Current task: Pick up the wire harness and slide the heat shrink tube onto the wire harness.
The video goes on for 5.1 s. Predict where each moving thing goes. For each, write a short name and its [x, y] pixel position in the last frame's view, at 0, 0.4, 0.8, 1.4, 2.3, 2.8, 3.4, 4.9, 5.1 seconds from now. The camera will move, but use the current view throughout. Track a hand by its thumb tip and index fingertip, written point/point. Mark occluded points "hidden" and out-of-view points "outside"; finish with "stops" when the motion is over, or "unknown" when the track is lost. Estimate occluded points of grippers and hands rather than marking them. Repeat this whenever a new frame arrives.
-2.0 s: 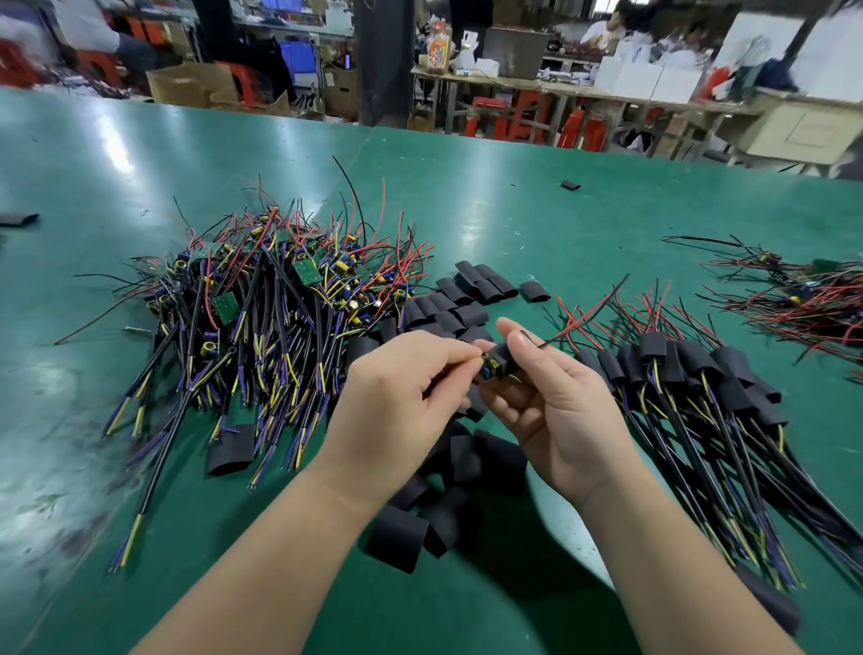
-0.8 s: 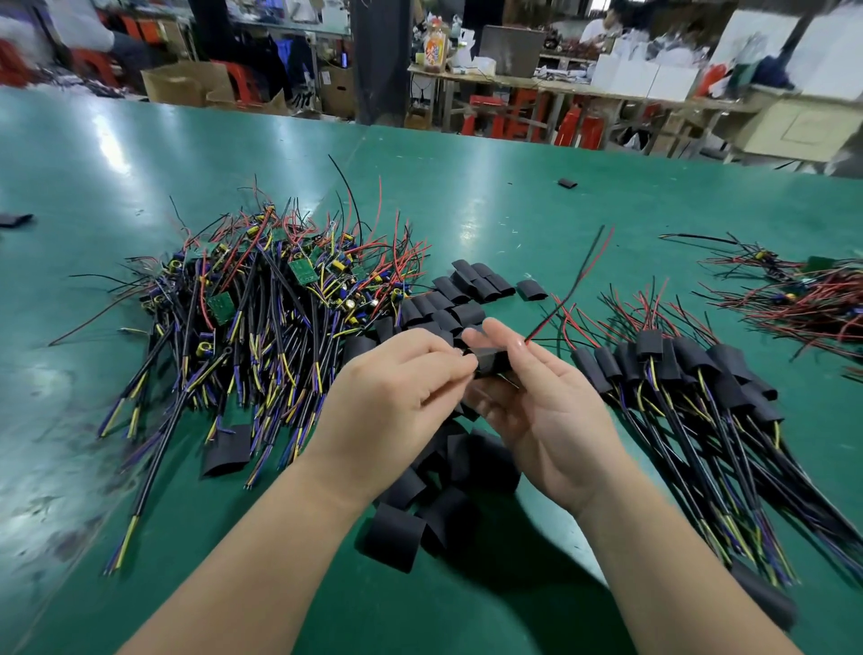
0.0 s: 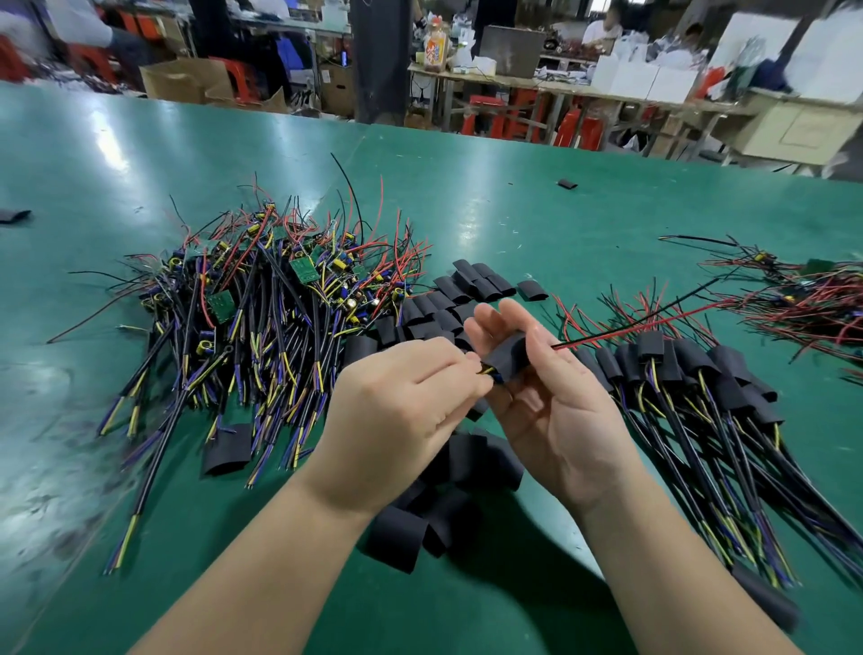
wire harness with small circuit board: [499, 362] [503, 353] [663, 353] hidden hidden hidden hidden hidden hidden
black heat shrink tube: [508, 357] [515, 342] [656, 336] [692, 358] stops
wire harness with small circuit board: hidden hidden hidden [312, 257] [511, 327] [508, 345] [463, 373] [431, 345] [429, 341]
black heat shrink tube: hidden hidden hidden hidden hidden hidden hidden [628, 299] [612, 309]
wire harness with small circuit board: hidden hidden hidden [335, 263] [428, 336] [317, 302] stops
left hand: [476, 361]/[472, 376] [488, 362]/[478, 342] [361, 339]/[329, 312] [329, 290]/[331, 270] [435, 334]/[463, 359] [288, 298]/[256, 266] [449, 379]/[460, 336] [407, 354]/[430, 347] [406, 355]/[427, 335]
right hand: [524, 335]/[497, 304] [515, 334]/[488, 323] [662, 325]/[683, 314] [538, 359]/[533, 355] [471, 352]/[450, 337] [473, 354]/[486, 355] [468, 367]/[467, 362] [645, 289]/[613, 287] [623, 296]/[606, 298]

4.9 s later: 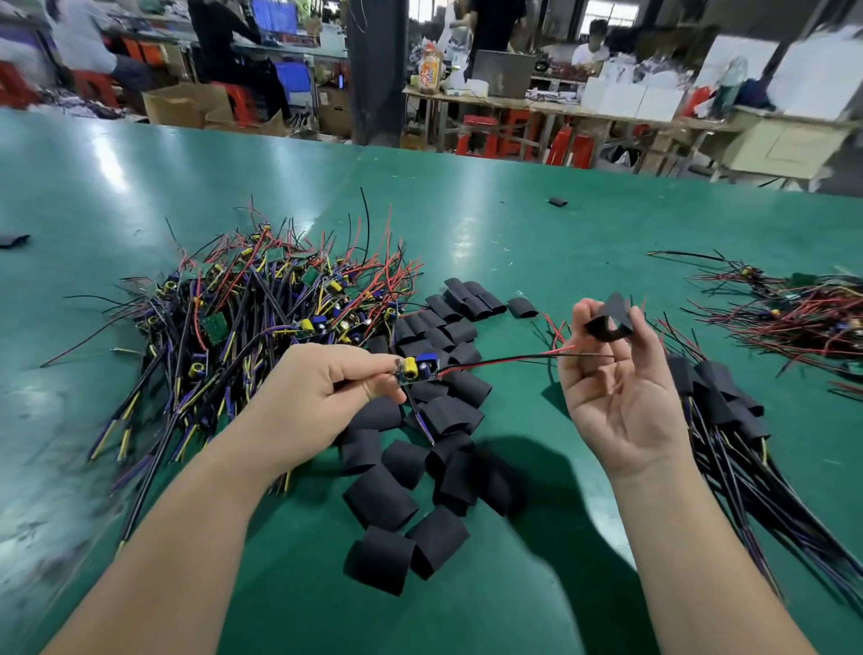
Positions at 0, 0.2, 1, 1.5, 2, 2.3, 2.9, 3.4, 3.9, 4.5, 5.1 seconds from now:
wire harness with small circuit board: [418, 366] [417, 363] [401, 345] [399, 345] [400, 346] [420, 356] [448, 376] [444, 374] [440, 379] [432, 386] [633, 348]
black heat shrink tube: [610, 319] [596, 329] [598, 315] [599, 321] [589, 323] [556, 324] [495, 351] [487, 357] [465, 370] [448, 377] [622, 332]
left hand: [394, 375]/[417, 368] [393, 377]/[414, 357] [380, 355]/[394, 359] [380, 353]/[396, 371] [382, 358]/[395, 375] [407, 370]/[420, 380] [430, 391]/[443, 371] [430, 386]/[446, 372] [446, 393]/[434, 388] [435, 392]/[414, 385] [294, 350]/[261, 310]
right hand: [626, 309]/[594, 307] [606, 316]/[589, 317] [632, 307]/[578, 301] [620, 315]/[585, 309] [605, 317]/[566, 309] [578, 321]/[567, 309] [506, 356]/[511, 338] [502, 364]/[497, 346] [480, 370]/[473, 358] [457, 380]/[451, 343] [643, 328]/[642, 313]

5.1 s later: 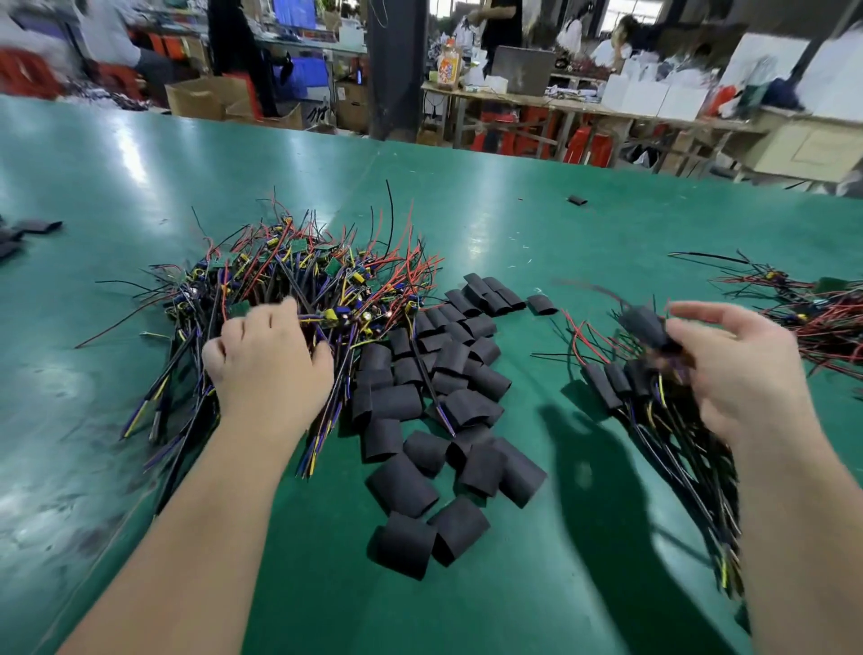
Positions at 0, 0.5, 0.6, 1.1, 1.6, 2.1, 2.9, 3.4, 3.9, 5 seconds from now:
wire harness with small circuit board: [658, 344] [686, 372] [686, 372] [686, 372] [686, 372] [686, 372] hidden hidden hidden hidden
black heat shrink tube: [647, 328] [675, 356] stops
wire harness with small circuit board: [334, 315] [379, 285] [440, 325] [474, 381] [480, 383] [462, 396] [432, 366] [424, 368] [441, 416] [424, 374]
black heat shrink tube: hidden hidden hidden hidden hidden hidden hidden [522, 356] [654, 320] [641, 330]
left hand: [318, 338]/[287, 298] [353, 297]/[356, 292] [407, 329]/[414, 321] [461, 397]/[471, 337] [464, 380]/[464, 383] [454, 388]/[435, 391] [419, 359]/[422, 366] [413, 363]/[417, 372] [431, 405]/[429, 420] [412, 367]/[418, 392]
right hand: [667, 326]/[667, 311] [555, 373]/[544, 361] [485, 397]/[477, 373] [482, 365]/[485, 369] [491, 368]/[480, 369] [474, 390]/[467, 380] [433, 356]/[468, 362] [500, 342]/[507, 359] [712, 323]/[651, 288] [681, 315]/[616, 285]

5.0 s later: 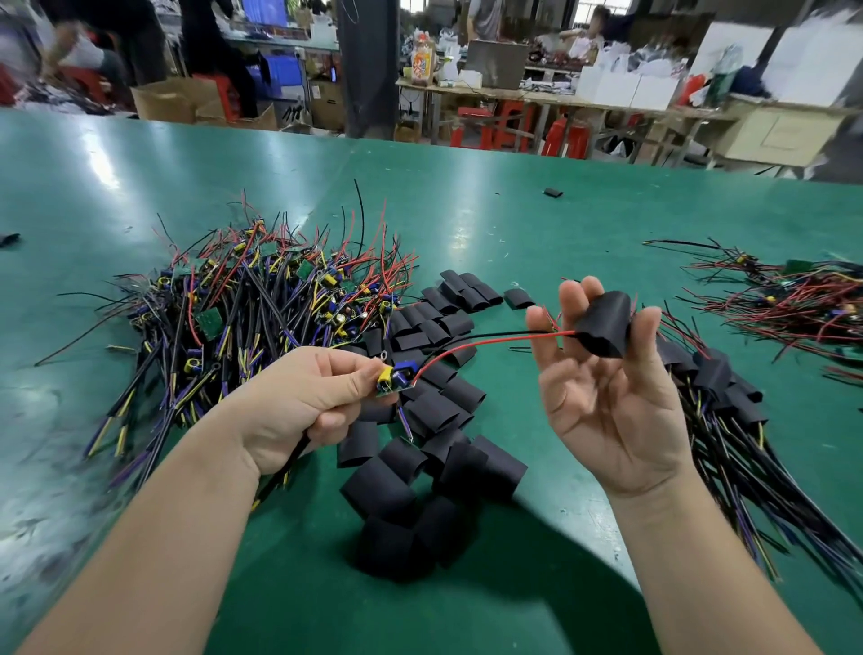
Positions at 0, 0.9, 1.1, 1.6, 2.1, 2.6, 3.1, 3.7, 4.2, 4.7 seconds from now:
wire harness with small circuit board: [395, 377] [437, 371] [437, 368] [442, 383] [448, 374] [459, 372] [466, 371] [466, 382] [461, 383] [443, 366]
black heat shrink tube: [604, 324] [479, 358] [477, 360] [468, 377] [474, 372] [483, 369] [490, 368] [483, 376] [486, 377] [472, 365]
left hand: [383, 370]/[389, 396] [422, 370]/[430, 378] [421, 370]/[429, 375] [434, 375]/[427, 365] [431, 367]/[443, 365] [428, 390]/[447, 358] [442, 384]/[453, 366] [448, 385]/[461, 372] [446, 385]/[458, 375] [431, 366]/[431, 350]
right hand: [641, 308]/[579, 279] [485, 363]/[489, 333] [476, 364]/[469, 346] [462, 377]/[455, 364] [485, 349]/[468, 368] [492, 345]/[478, 366] [496, 339]/[479, 365] [489, 346]/[471, 354] [503, 339]/[469, 357] [490, 355]/[478, 348]

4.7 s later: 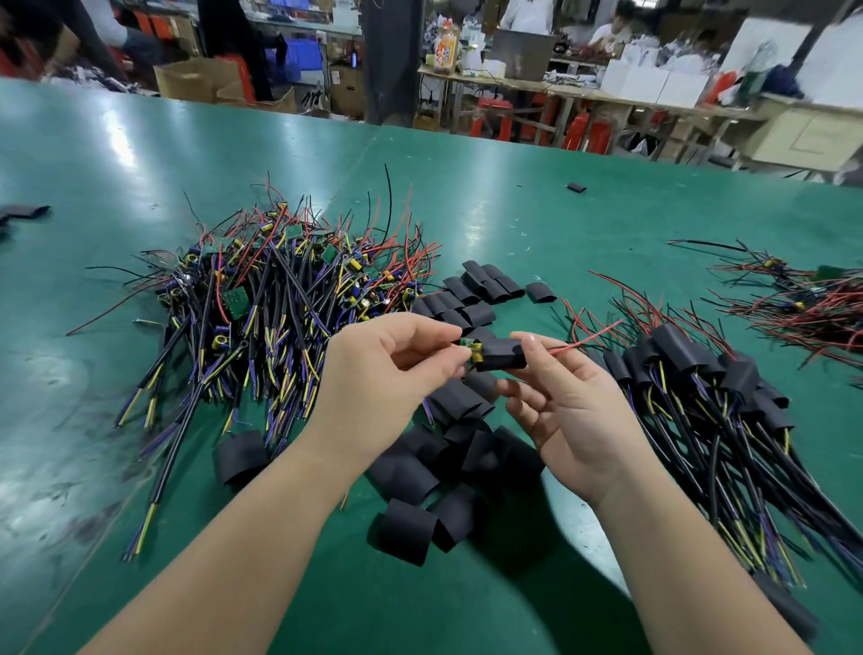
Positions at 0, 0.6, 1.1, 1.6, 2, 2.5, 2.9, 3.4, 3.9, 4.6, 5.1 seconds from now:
wire harness with small circuit board: [473, 352] [465, 357] [611, 315] [641, 385] [642, 386] [644, 388] [647, 390] [647, 390] hidden hidden hidden
black heat shrink tube: [502, 354] [482, 354] [615, 298] [636, 366] [638, 367] stops
wire harness with small circuit board: hidden hidden hidden hidden [369, 268] [552, 293] [481, 318] [480, 356] [457, 364] [423, 343] [441, 381]
black heat shrink tube: hidden hidden hidden hidden hidden hidden hidden hidden hidden [460, 409] [591, 329]
left hand: [459, 353]/[461, 336] [464, 362]/[461, 357] [345, 297]/[346, 285] [314, 324]/[312, 331] [394, 315]/[407, 325] [500, 406]/[506, 410] [478, 353]/[482, 336] [462, 356]/[469, 367] [436, 375]/[438, 389] [405, 350]/[403, 367] [421, 387]/[413, 401]
right hand: [521, 344]/[507, 337] [503, 354]/[484, 326] [620, 295]/[615, 301] [632, 380]/[635, 365] [541, 356]/[536, 355] [528, 354]/[504, 327] [442, 406]/[448, 412] [508, 361]/[503, 344] [533, 374]/[539, 338] [446, 419]/[458, 387] [602, 319]/[604, 316]

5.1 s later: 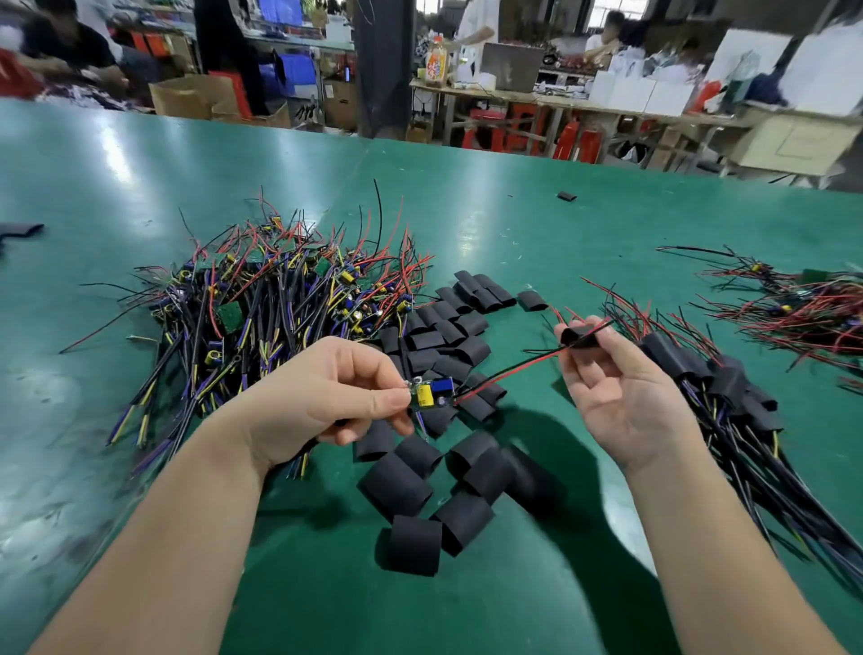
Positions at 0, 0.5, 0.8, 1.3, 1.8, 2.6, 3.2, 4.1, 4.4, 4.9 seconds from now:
wire harness with small circuit board: [431, 392] [432, 390] [428, 381] [455, 372] [450, 372] [475, 357] [460, 364] [454, 377] [457, 372] [468, 370]
black heat shrink tube: [580, 336] [607, 317] [588, 320] [500, 355] [482, 364] [490, 357] [485, 360] [466, 373] [470, 367] [480, 366]
left hand: [412, 397]/[404, 411] [426, 402]/[408, 410] [408, 387]/[402, 402] [435, 388]/[432, 402] [437, 379]/[438, 386] [451, 364]/[466, 345] [463, 381]/[461, 363] [450, 387]/[445, 394] [447, 373]/[453, 373] [461, 373]/[465, 366]
right hand: [590, 326]/[592, 324] [624, 306]/[612, 316] [610, 316]/[591, 293] [507, 368]/[510, 336] [491, 376]/[491, 350] [501, 354]/[494, 355] [500, 359]/[495, 352] [472, 385]/[467, 339] [489, 366]/[476, 336] [493, 364]/[490, 351]

